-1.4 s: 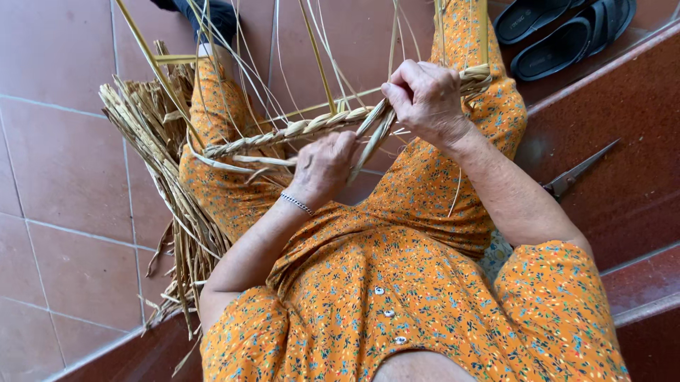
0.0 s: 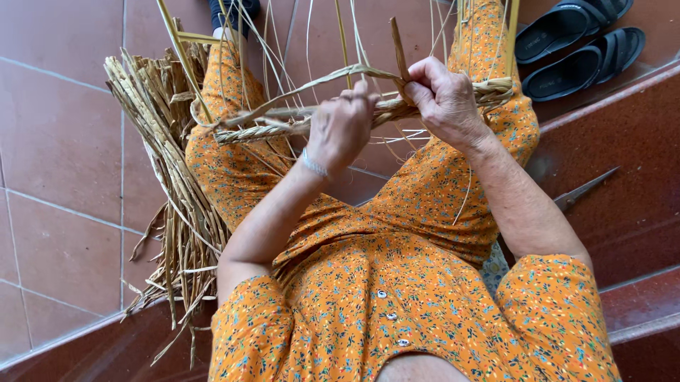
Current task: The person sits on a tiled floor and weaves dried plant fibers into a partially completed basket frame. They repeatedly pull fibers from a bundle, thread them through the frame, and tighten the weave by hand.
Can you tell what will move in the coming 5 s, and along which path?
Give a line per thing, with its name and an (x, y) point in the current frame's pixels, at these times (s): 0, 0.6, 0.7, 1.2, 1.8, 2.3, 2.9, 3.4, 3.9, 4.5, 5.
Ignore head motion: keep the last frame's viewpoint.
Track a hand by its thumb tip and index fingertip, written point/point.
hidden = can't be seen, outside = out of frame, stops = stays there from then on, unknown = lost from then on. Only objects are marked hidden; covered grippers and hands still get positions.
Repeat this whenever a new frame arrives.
dried fiber weaving strands: (356, 72) (328, 117) (348, 134) (357, 144) (357, 125) (356, 105) (361, 86) (351, 127) (347, 129) (317, 110) (364, 54)
left hand: (372, 99)/(365, 97) (366, 152)/(374, 148) (351, 152)/(356, 142) (355, 119)/(350, 96) (358, 146)/(338, 121) (338, 101)/(343, 88) (342, 80)/(344, 85) (338, 95)/(317, 45) (331, 121)/(321, 117) (284, 104)/(284, 99) (349, 74)/(354, 58)
right hand: (407, 83)/(408, 79) (390, 88)/(393, 86) (387, 89)/(391, 88) (379, 104)/(386, 98) (391, 84)/(388, 65) (382, 111)/(376, 96) (382, 95)/(379, 86) (372, 111)/(369, 103) (375, 77)/(385, 81) (365, 114)/(356, 95) (372, 72)/(379, 63)

